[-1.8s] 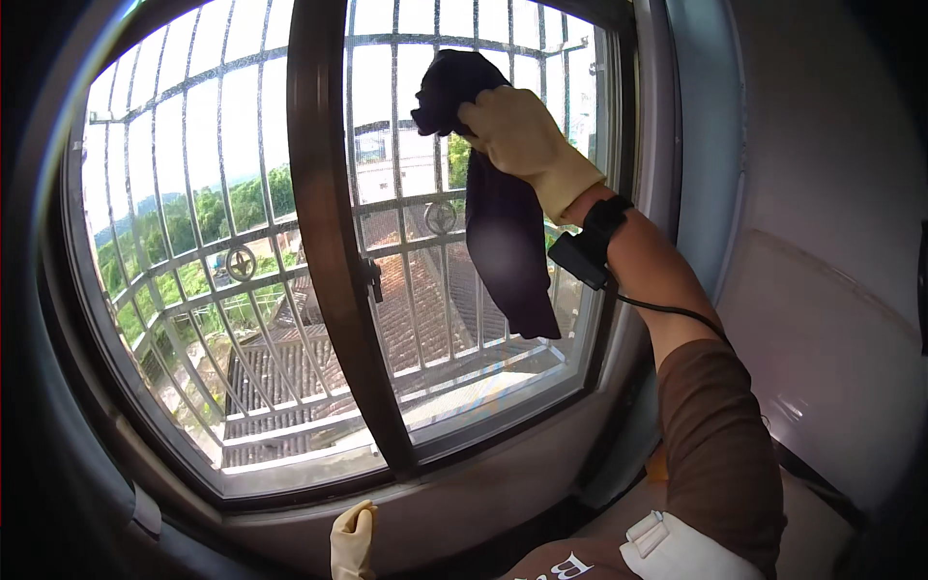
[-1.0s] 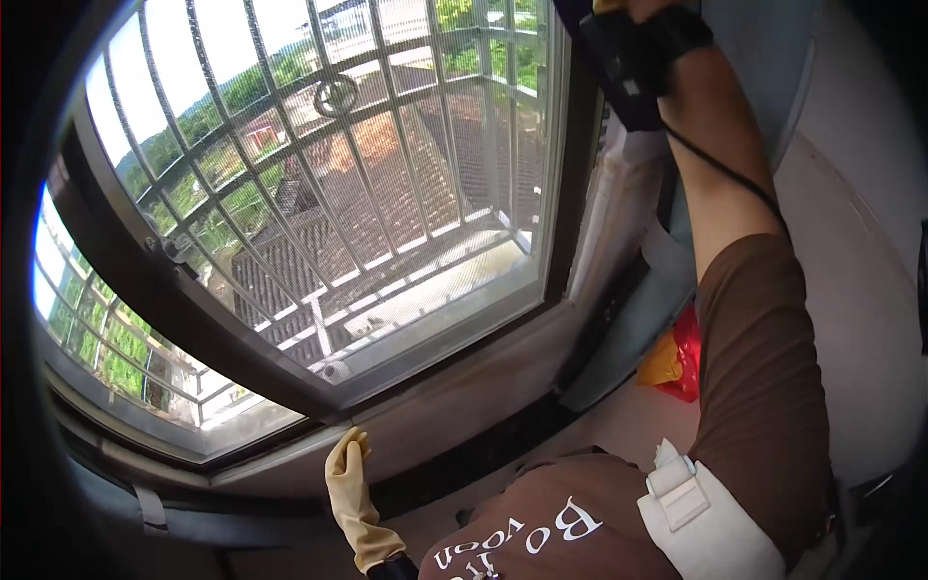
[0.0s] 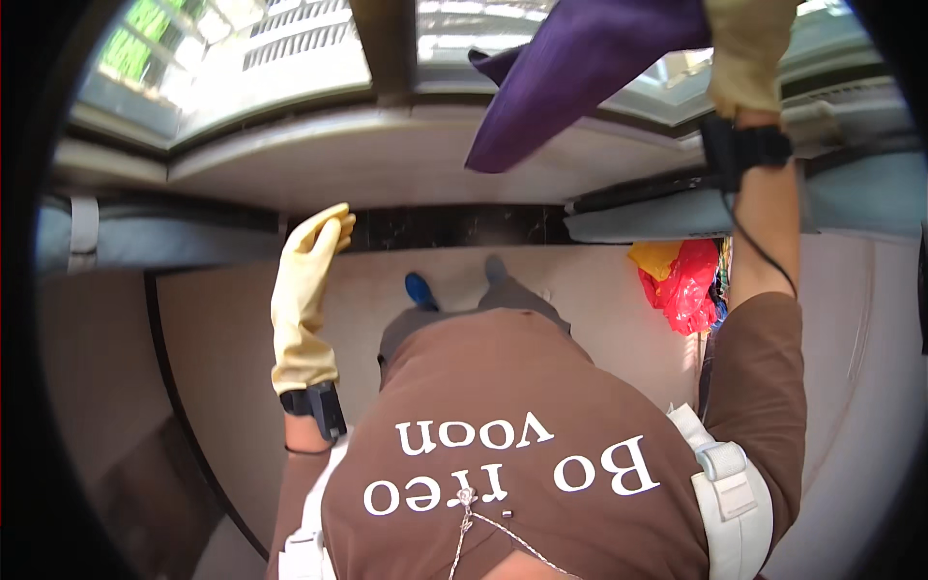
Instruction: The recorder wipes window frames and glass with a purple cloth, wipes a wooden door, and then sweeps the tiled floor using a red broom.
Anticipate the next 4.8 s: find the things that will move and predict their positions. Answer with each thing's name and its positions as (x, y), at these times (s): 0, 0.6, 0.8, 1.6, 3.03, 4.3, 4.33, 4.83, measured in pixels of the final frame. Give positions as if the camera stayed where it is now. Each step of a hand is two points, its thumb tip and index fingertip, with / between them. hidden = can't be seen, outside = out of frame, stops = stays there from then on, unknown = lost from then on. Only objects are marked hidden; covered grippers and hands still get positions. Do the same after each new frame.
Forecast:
purple cloth: (580, 65) (669, 159) (539, 180) (535, 130) (628, 159) (556, 378) (547, 393) (575, 367)
left hand: (337, 222)/(345, 208) (377, 293)/(379, 277) (372, 331)/(371, 315) (348, 315)/(345, 302) (314, 57)/(273, 56) (491, 140)/(483, 118) (495, 135)/(489, 113) (605, 293)/(610, 267)
right hand: outside (584, 50)/(602, 62) (531, 138)/(525, 114) (479, 148)/(466, 129) (662, 136)/(667, 118) (559, 401)/(561, 398) (547, 420)/(549, 418) (592, 410)/(586, 400)

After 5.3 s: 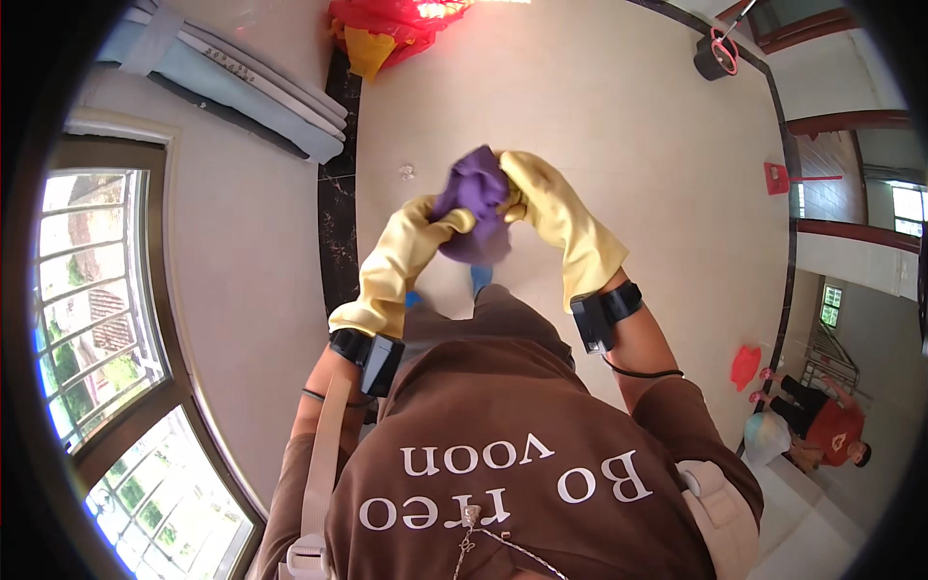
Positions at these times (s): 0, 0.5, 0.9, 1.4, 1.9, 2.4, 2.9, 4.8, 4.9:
purple cloth: (476, 203) (482, 175) (447, 193) (382, 190) (487, 173) (561, 111) (629, 72) (804, 223) (797, 199)
left hand: (474, 217)/(465, 204) (484, 178)/(489, 190) (416, 174)/(424, 180) (370, 200)/(379, 207) (495, 174)/(492, 177) (572, 95)/(557, 105) (605, 54)/(577, 56) (864, 83)/(863, 89) (861, 87)/(859, 93)
right hand: (508, 155)/(488, 169) (520, 156)/(492, 156) (535, 160)/(525, 144) (715, 250)/(702, 249) (492, 210)/(473, 178) (575, 124)/(574, 130) (653, 92)/(645, 92) (814, 234)/(806, 227) (812, 220)/(805, 213)

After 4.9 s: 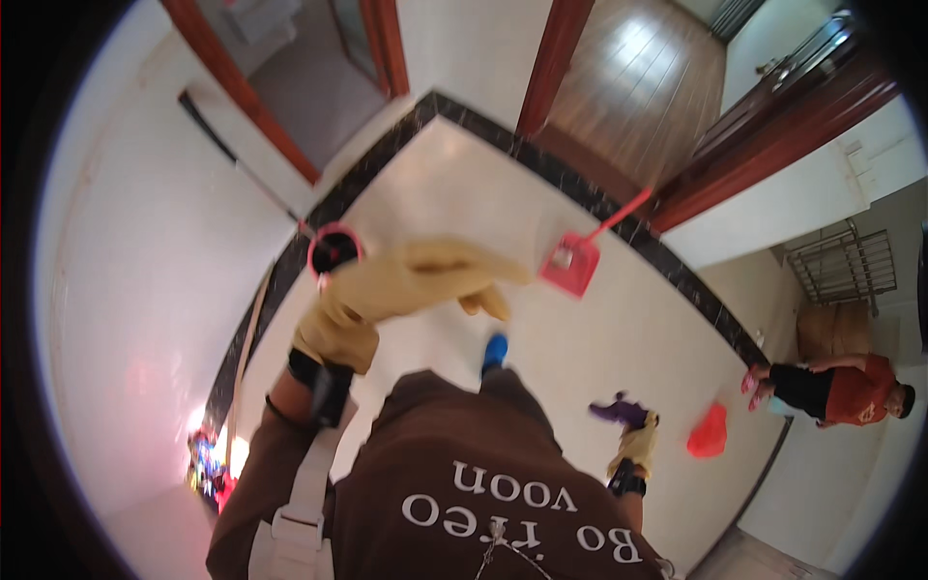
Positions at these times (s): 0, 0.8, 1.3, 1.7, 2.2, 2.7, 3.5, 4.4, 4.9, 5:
purple cloth: (619, 412) (597, 133) (657, 85) (694, 69) (816, 64) (818, 72) (848, 118) hidden hidden hidden
left hand: (486, 278)/(508, 283) (400, 205)/(400, 215) (554, 52)/(548, 62) (609, 35)/(606, 45) (648, 26)/(651, 34) outside (726, 10)/(724, 20) (768, 40)/(764, 50) (780, 46)/(782, 61) (784, 61)/(778, 72)
right hand: (658, 413)/(643, 409) (628, 124)/(617, 128) (689, 78)/(676, 75) (725, 72)/(708, 66) (837, 63)/(836, 74) (828, 67)/(842, 71) (845, 117)/(853, 120) unknown

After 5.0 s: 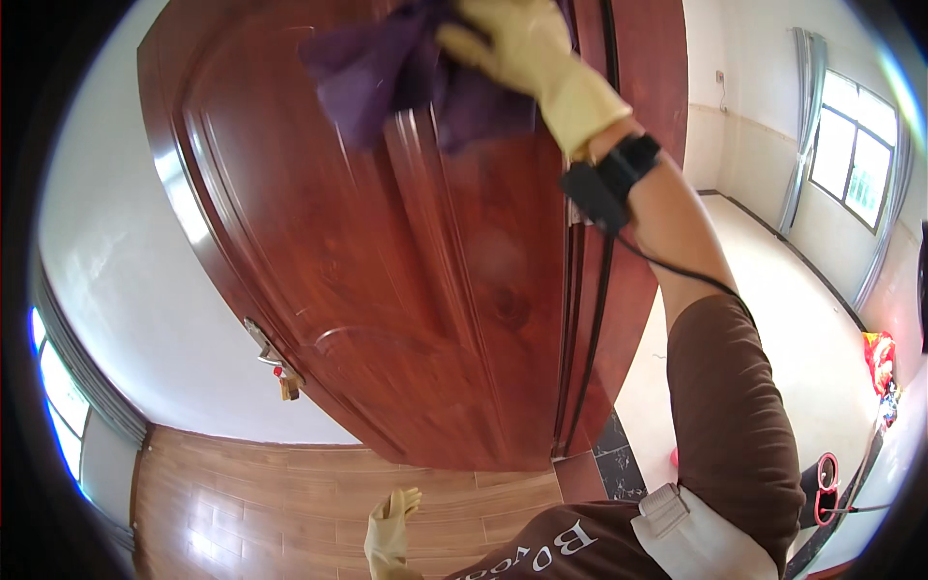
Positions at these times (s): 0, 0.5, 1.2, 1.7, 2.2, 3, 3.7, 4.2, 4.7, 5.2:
purple cloth: (418, 75) (593, 222) (619, 392) (667, 400) (692, 369) (782, 342) (821, 438) (832, 392) (860, 400) (871, 424)
left hand: (392, 492)/(409, 493) (441, 479)/(446, 485) (543, 416)/(545, 423) (678, 412)/(676, 411) (692, 379)/(686, 381) (779, 350)/(777, 350) (805, 399)/(803, 395) (811, 397)/(809, 398) (855, 395)/(849, 400) (844, 412)/(835, 418)
right hand: (456, 44)/(470, 18) (611, 183)/(608, 174) (639, 386)/(642, 390) (665, 414)/(659, 407) (829, 328)/(831, 322) (782, 374)/(780, 369) (824, 437)/(819, 443) (841, 391)/(835, 393) (858, 411)/(855, 410) (864, 436)/(868, 435)

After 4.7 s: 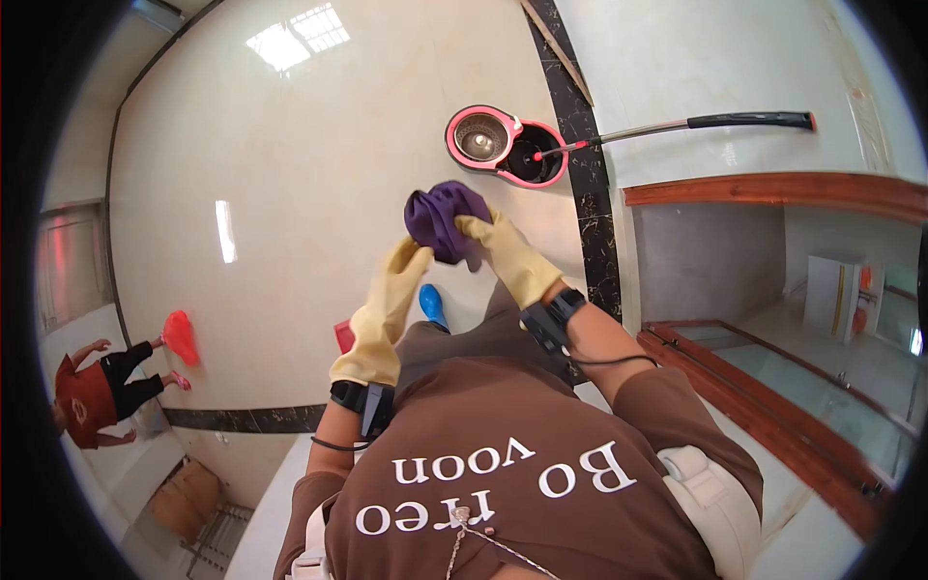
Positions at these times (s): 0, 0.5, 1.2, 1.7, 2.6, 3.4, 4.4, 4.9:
purple cloth: (445, 220) (508, 159) (607, 133) stops
left hand: (427, 251)/(429, 242) (439, 298)/(440, 294) (365, 344)/(377, 332) (382, 463)/(399, 470) (388, 405)/(395, 404) (185, 126)/(211, 93) outside (478, 227)/(467, 224)
right hand: (462, 223)/(458, 218) (519, 160)/(524, 143) (480, 200)/(480, 214) (445, 182)/(454, 189) (366, 217)/(380, 223) (216, 221)/(230, 223) (547, 253)/(519, 236) (405, 391)/(417, 375)

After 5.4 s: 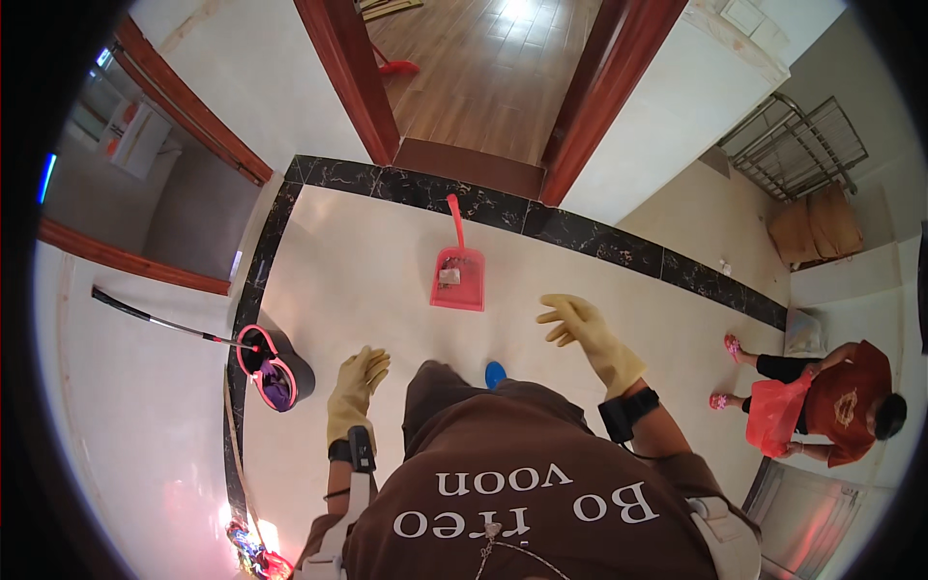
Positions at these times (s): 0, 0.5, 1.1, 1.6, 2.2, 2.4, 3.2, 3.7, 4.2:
red broom: (392, 65) (392, 65) (392, 65) (392, 65) (336, 28) outside (617, 78) (713, 159) (684, 144)
left hand: (364, 346)/(377, 352) (403, 220)/(406, 228) (416, 41)/(421, 48) outside outside outside outside/(701, 4) (765, 64)/(768, 61) (746, 75)/(749, 77)
right hand: (560, 304)/(546, 304) (600, 133)/(592, 130) outside/(531, 3) outside outside outside outside outside/(796, 23) (787, 20)/(786, 24)

